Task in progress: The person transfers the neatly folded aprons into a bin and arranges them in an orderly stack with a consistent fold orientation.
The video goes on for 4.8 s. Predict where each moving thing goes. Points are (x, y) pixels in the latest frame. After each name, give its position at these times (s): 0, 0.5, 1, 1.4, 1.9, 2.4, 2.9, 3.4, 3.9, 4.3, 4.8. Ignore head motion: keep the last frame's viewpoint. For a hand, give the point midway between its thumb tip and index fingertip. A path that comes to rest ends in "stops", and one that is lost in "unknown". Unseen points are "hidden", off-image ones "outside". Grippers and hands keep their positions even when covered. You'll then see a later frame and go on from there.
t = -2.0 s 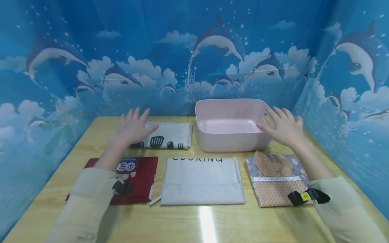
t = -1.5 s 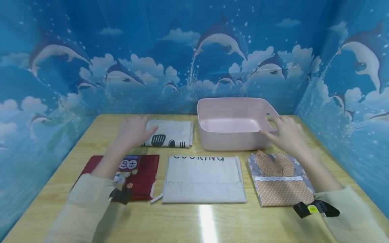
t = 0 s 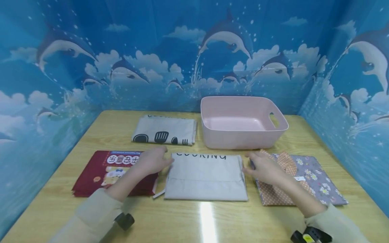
left hand: (169, 155) (175, 163) (177, 165) (178, 167) (178, 164) (177, 161) (173, 159) (170, 158) (166, 157) (168, 159) (170, 160)
right hand: (244, 162) (242, 167) (241, 168) (239, 170) (238, 169) (240, 166) (242, 165) (241, 165) (238, 166) stops

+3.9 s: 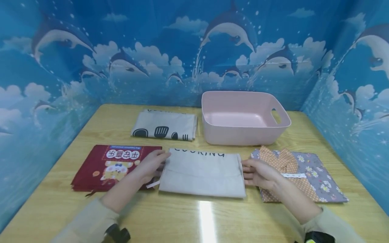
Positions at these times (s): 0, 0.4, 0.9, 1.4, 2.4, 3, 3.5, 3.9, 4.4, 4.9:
white folded apron with COOKING lettering: (204, 173) (203, 173) (205, 173) (208, 172) (212, 167) (214, 167) (215, 164) (217, 160) (221, 154) (229, 143)
left hand: (166, 153) (168, 155) (170, 156) (172, 155) (174, 151) (174, 152) (174, 149) (175, 143) (179, 136) (186, 127)
right hand: (239, 163) (238, 163) (239, 166) (240, 164) (247, 160) (248, 158) (252, 156) (254, 152) (262, 148) (269, 135)

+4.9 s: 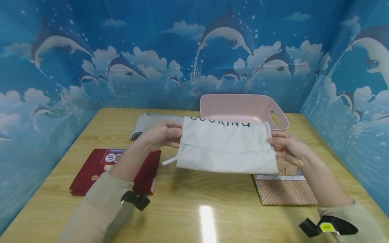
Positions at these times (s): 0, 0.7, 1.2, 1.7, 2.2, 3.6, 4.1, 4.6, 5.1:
white folded apron with COOKING lettering: (227, 146) (236, 135) (240, 128) (241, 122) (243, 117) (246, 111) (244, 113) (235, 124) (235, 124)
left hand: (184, 130) (194, 120) (199, 115) (202, 111) (204, 106) (209, 102) (208, 103) stops
right hand: (266, 137) (276, 126) (278, 119) (275, 111) (276, 108) (279, 101) stops

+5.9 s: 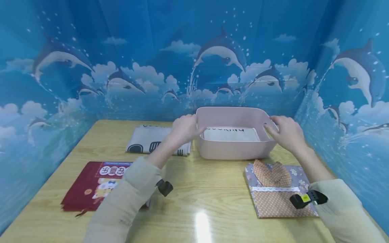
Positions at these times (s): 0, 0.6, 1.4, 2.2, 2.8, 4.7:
left hand: (201, 125) (208, 139) (229, 165) (247, 176) (256, 186) (258, 174)
right hand: (267, 122) (275, 136) (287, 149) (296, 158) (308, 163) (312, 184)

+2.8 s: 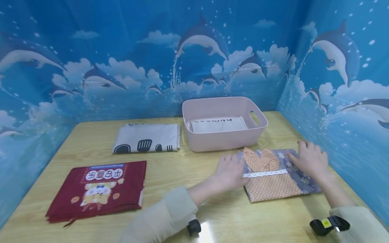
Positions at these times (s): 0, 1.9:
left hand: (245, 174) (247, 163)
right hand: (292, 147) (297, 167)

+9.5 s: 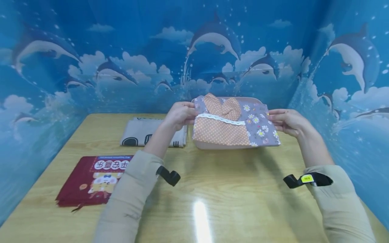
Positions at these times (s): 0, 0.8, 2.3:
purple floral apron with orange dotted pocket: (235, 122) (233, 117) (233, 111)
left hand: (197, 110) (197, 106) (200, 102)
right hand: (267, 115) (264, 107) (262, 100)

